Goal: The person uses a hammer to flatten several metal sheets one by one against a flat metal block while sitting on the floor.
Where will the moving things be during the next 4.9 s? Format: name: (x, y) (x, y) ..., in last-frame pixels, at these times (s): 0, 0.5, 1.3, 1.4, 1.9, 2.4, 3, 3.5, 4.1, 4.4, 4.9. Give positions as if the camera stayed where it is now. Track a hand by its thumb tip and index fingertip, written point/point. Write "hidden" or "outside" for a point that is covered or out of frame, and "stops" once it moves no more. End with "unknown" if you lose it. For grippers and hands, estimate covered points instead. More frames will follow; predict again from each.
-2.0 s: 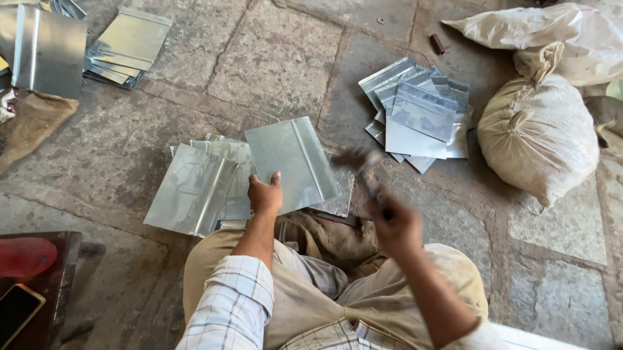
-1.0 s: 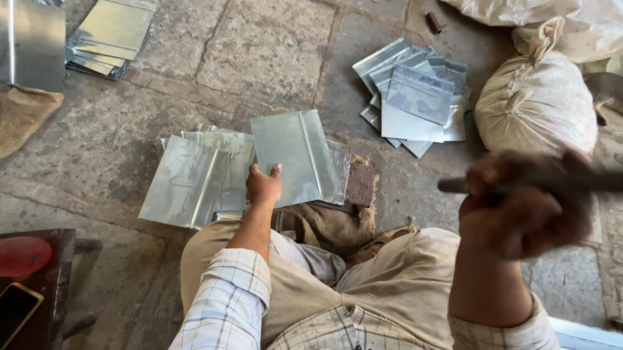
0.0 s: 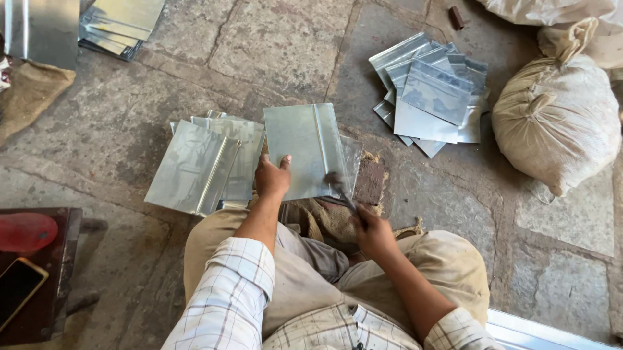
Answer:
hammer: (348, 201) (562, 192) (506, 203) (401, 191) (488, 183) (417, 130) (387, 144) (355, 174) (368, 174) (409, 126) (367, 166)
ridged silver metal sheet: (305, 153) (305, 153) (310, 154) (310, 155) (311, 156) (313, 159) (314, 161) (317, 164) (318, 166) (318, 170) (316, 172)
left hand: (289, 155)/(268, 156) (288, 155)/(267, 156) (292, 155)/(268, 153) (292, 154)/(267, 152) (292, 156)/(270, 153) (295, 157)/(273, 154) (296, 160)/(273, 155) (298, 161)/(272, 149) (302, 162)/(271, 154) stops
right hand: (359, 211)/(364, 196) (456, 200)/(443, 195) (433, 196)/(430, 188) (380, 198)/(378, 189) (433, 198)/(437, 173) (411, 164)/(410, 169) (387, 168)/(387, 171) (363, 189)/(364, 187) (370, 190)/(366, 190) (408, 157)/(409, 152) (371, 186)/(378, 172)

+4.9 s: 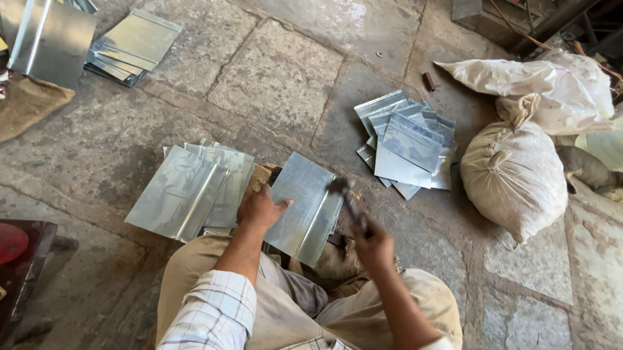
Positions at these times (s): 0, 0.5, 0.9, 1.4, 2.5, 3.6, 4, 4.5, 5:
hammer: (352, 207) (403, 219) (440, 158) (356, 192) (541, 238) (370, 162) (410, 200) (438, 143) (360, 202)
left hand: (291, 202)/(264, 185) (289, 203)/(261, 184) (288, 204)/(259, 184) (288, 205)/(258, 184) (279, 200)/(260, 200) (279, 199)/(258, 197) (279, 200)/(259, 199) (279, 200)/(258, 200) (276, 197)/(260, 193)
right hand: (355, 226)/(362, 214) (380, 214)/(380, 210) (420, 189)/(425, 188) (361, 215)/(367, 203) (459, 221)/(464, 205) (372, 188)/(379, 184) (385, 203)/(380, 202) (405, 175)/(408, 169) (355, 218)/(355, 215)

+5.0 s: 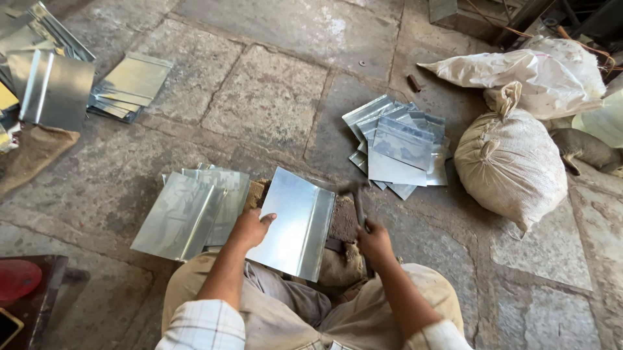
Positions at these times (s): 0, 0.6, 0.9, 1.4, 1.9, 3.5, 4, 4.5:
hammer: (359, 210) (353, 250) (354, 248) (365, 250) (500, 257) (338, 219) (458, 248) (504, 169)
ridged silver metal sheet: (293, 224) (304, 205) (291, 209) (284, 197) (282, 192) (288, 194) (290, 195) (293, 197)
left hand: (275, 213)/(260, 211) (266, 201)/(271, 190) (268, 212)/(259, 225) (273, 199)/(248, 202) (274, 200)/(252, 208) (275, 200)/(252, 201) (276, 203)/(254, 208) (278, 203)/(255, 203)
right hand: (356, 226)/(356, 223) (344, 249)/(344, 254) (344, 247)/(343, 251) (357, 252)/(356, 253) (445, 240)/(442, 239) (340, 245)/(341, 237) (409, 233)/(410, 221) (470, 192)/(487, 171)

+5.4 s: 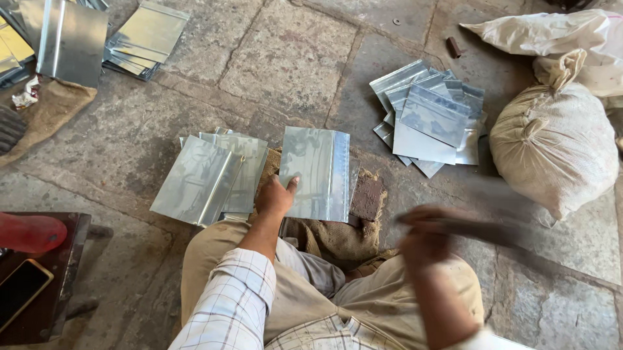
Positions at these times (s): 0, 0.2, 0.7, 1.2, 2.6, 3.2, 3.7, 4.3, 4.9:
hammer: (477, 230) (365, 193) (488, 241) (530, 148) (477, 143) (387, 164) (357, 205) (494, 231) (589, 215)
ridged silver metal sheet: (314, 175) (316, 175) (316, 179) (314, 183) (315, 191) (314, 195) (312, 197) stops
left hand: (299, 178)/(277, 181) (299, 177)/(277, 178) (299, 181)/(277, 183) (295, 184)/(270, 179) (303, 191)/(270, 177) (302, 193)/(274, 171) stops
right hand: (419, 214)/(427, 200) (366, 217)/(368, 216) (427, 217)/(437, 204) (503, 194)/(502, 170) (461, 182)/(459, 184) (391, 192)/(393, 187) (366, 217)/(367, 208) (460, 223)/(440, 216) (497, 208)/(507, 191)

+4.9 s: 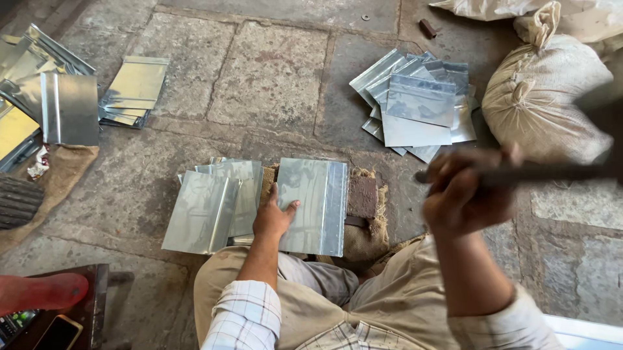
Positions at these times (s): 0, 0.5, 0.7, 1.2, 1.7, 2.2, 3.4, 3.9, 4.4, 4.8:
hammer: (550, 173) (414, 114) (546, 153) (394, 111) (357, 169) (355, 174) (373, 216) (374, 215) (468, 168) (354, 190)
ridged silver metal sheet: (311, 207) (311, 206) (311, 205) (311, 204) (312, 204) (311, 203) (304, 156) (301, 196) (291, 186) (293, 187)
left hand: (299, 203)/(271, 184) (301, 202)/(270, 181) (300, 202)/(271, 182) (300, 201)/(270, 183) (300, 198)/(270, 179) (297, 199)/(267, 182) (273, 171)/(270, 171) (274, 187)/(261, 203) (283, 187)/(262, 194) (284, 187)/(262, 192)
right hand: (463, 183)/(470, 165) (412, 152)/(415, 163) (449, 175)/(441, 170) (396, 151)/(411, 131) (365, 192)/(368, 175) (363, 195)/(363, 179) (365, 219)/(368, 207) (365, 212)/(362, 208) (437, 189)/(439, 186) (361, 208)/(359, 200)

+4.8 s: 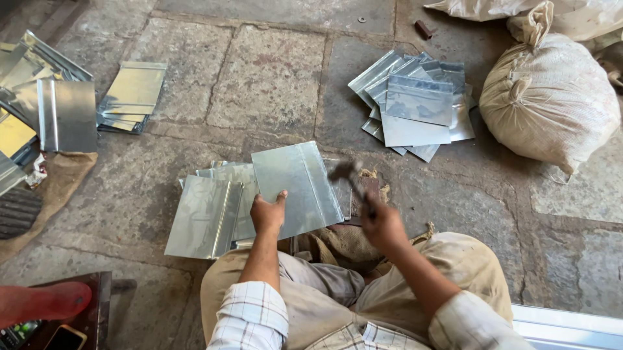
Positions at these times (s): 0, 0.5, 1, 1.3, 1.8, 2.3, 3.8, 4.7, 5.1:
hammer: (356, 191) (369, 194) (468, 169) (381, 165) (357, 193) (397, 182) (374, 215) (381, 208) (387, 217)
ridged silver metal sheet: (296, 190) (304, 196) (305, 200) (304, 199) (303, 201) (308, 205) (435, 97) stops
left hand: (286, 189)/(264, 195) (291, 194)/(272, 202) (293, 198)/(270, 199) (293, 198)/(273, 202) (294, 200)/(269, 204) (297, 203)/(273, 206) (304, 200)/(294, 191) (179, 260)/(180, 261) (191, 227)/(200, 238)
right hand: (364, 209)/(362, 200) (369, 203)/(367, 201) (431, 185)/(436, 187) (382, 182)/(382, 188) (368, 198)/(367, 192) (386, 191)/(387, 182) (376, 233)/(375, 212) (395, 247)/(380, 209) (395, 254)/(389, 216)

